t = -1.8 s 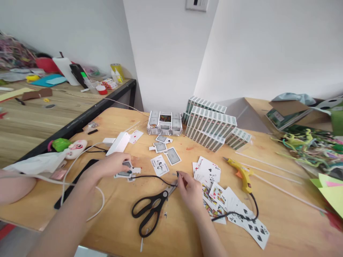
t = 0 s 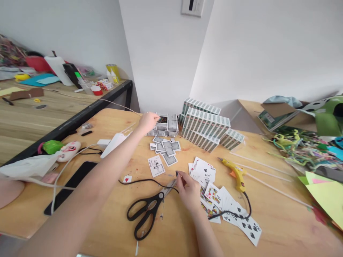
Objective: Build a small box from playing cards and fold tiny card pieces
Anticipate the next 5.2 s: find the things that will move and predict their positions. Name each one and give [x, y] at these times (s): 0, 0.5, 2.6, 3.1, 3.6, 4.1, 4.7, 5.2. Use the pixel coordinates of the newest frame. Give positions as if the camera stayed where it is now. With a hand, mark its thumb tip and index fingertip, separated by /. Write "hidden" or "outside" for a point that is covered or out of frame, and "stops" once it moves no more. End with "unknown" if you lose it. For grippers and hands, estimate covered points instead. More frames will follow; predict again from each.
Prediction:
small card piece with red heart: [127, 179] [127, 179] [127, 179] [132, 174] [140, 152] [149, 127] hidden hidden
left hand: [158, 118]/[160, 118] [152, 152]/[151, 152] [127, 171]/[128, 170] [129, 175]/[129, 169] [140, 152]/[136, 157] [146, 130]/[149, 127] [126, 171]/[127, 172] [134, 169]/[134, 170]

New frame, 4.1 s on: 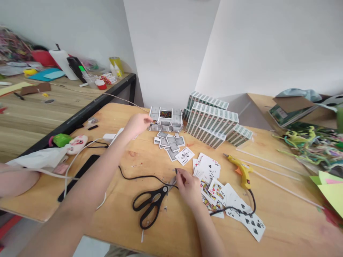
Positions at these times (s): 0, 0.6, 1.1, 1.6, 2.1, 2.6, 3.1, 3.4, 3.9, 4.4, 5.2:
black-handled scissors: [157, 198] [157, 198] [157, 198] [157, 198] [157, 198] [157, 198] [157, 198] [157, 198] [157, 198] [154, 200] [162, 172]
left hand: [150, 124]/[153, 122] [131, 165]/[132, 166] [139, 163]/[138, 164] [140, 162]/[139, 163] [160, 112]/[163, 111] [133, 160]/[135, 162] [130, 163]/[133, 167] [139, 148]/[140, 152] [163, 115]/[165, 115] [134, 179]/[139, 176] [141, 197]/[139, 195]
right hand: [179, 174]/[175, 171] [178, 174]/[174, 172] [178, 174]/[175, 172] [178, 175]/[174, 172] [179, 174]/[175, 172] [177, 175]/[173, 172] [178, 174]/[174, 172] [177, 174]/[174, 172] [179, 173]/[175, 171] [157, 208]/[155, 191] [171, 181]/[175, 178]

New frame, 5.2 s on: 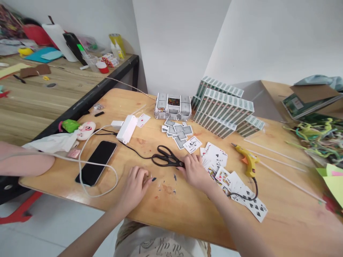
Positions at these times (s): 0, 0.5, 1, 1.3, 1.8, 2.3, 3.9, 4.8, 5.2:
black-handled scissors: [170, 159] [199, 147] [205, 154] [203, 148] [201, 148] [198, 149] [202, 146] [202, 143] [204, 146]
black power cord: [149, 158] [167, 151] [163, 162] [171, 156] stops
left hand: [151, 181]/[149, 179] [172, 165]/[181, 159] [165, 159]/[171, 145] [156, 184]/[162, 181] [163, 157]/[163, 157] [163, 156]/[163, 159] [170, 109]/[170, 113] [169, 148]/[172, 145] [184, 166]/[187, 157]
right hand: [179, 167]/[182, 165] [200, 156]/[198, 157] [205, 157]/[201, 162] [202, 153]/[201, 158] [200, 155]/[199, 159] [197, 156]/[196, 161] [200, 153]/[198, 161] [203, 148]/[201, 157] [204, 146]/[203, 155]

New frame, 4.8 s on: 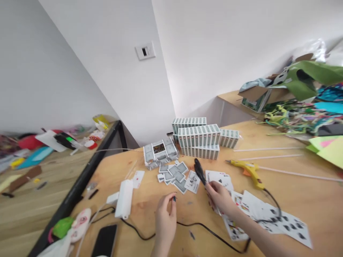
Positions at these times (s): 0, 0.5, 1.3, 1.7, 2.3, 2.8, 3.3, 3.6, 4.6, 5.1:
black-handled scissors: [203, 178] [205, 183] [207, 184] [207, 185] [205, 184] [205, 182] [205, 183] [206, 185] stops
left hand: [174, 203]/[177, 198] [199, 216]/[197, 203] [202, 204]/[201, 204] [205, 200]/[204, 201] [218, 241]/[220, 246] [218, 241]/[221, 246] [159, 150]/[162, 148] [162, 180]/[164, 180] [181, 202]/[181, 205] [175, 199]/[176, 202]

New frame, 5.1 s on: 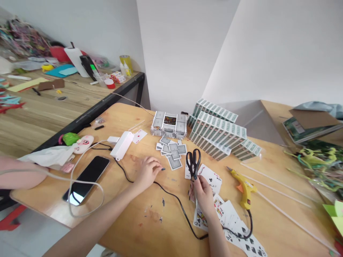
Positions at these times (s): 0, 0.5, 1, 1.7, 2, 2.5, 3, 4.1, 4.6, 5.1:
black-handled scissors: [193, 173] [194, 173] [186, 177] [138, 156] [139, 156] [142, 148] [139, 162] stops
left hand: [162, 167]/[161, 169] [170, 117]/[173, 117] [189, 186]/[190, 164] [139, 139]/[141, 142] [139, 139]/[141, 142] [155, 154]/[158, 151] [171, 199]/[173, 201] [184, 198]/[190, 191] [179, 192]/[182, 194] [172, 122]/[177, 121]
right hand: [195, 177]/[193, 184] [195, 178]/[194, 184] [187, 181]/[190, 186] [180, 179]/[177, 185] [190, 195]/[187, 188] [184, 208]/[182, 211] [217, 207]/[215, 206] [197, 196]/[196, 199] [185, 198]/[182, 196] [185, 199]/[182, 195]

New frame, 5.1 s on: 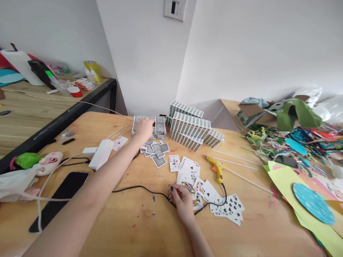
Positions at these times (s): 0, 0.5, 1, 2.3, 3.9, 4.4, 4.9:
joker playing card: [174, 163] [174, 163] [174, 163] [173, 162] [163, 162] stops
left hand: [152, 125]/[157, 123] [167, 153]/[168, 152] [160, 127]/[161, 126] [150, 159]/[146, 168] [158, 159]/[159, 154] stops
right hand: [173, 188]/[170, 187] [172, 189]/[169, 188] [172, 189]/[168, 188] [169, 167]/[177, 156] [175, 175]/[175, 176] unknown

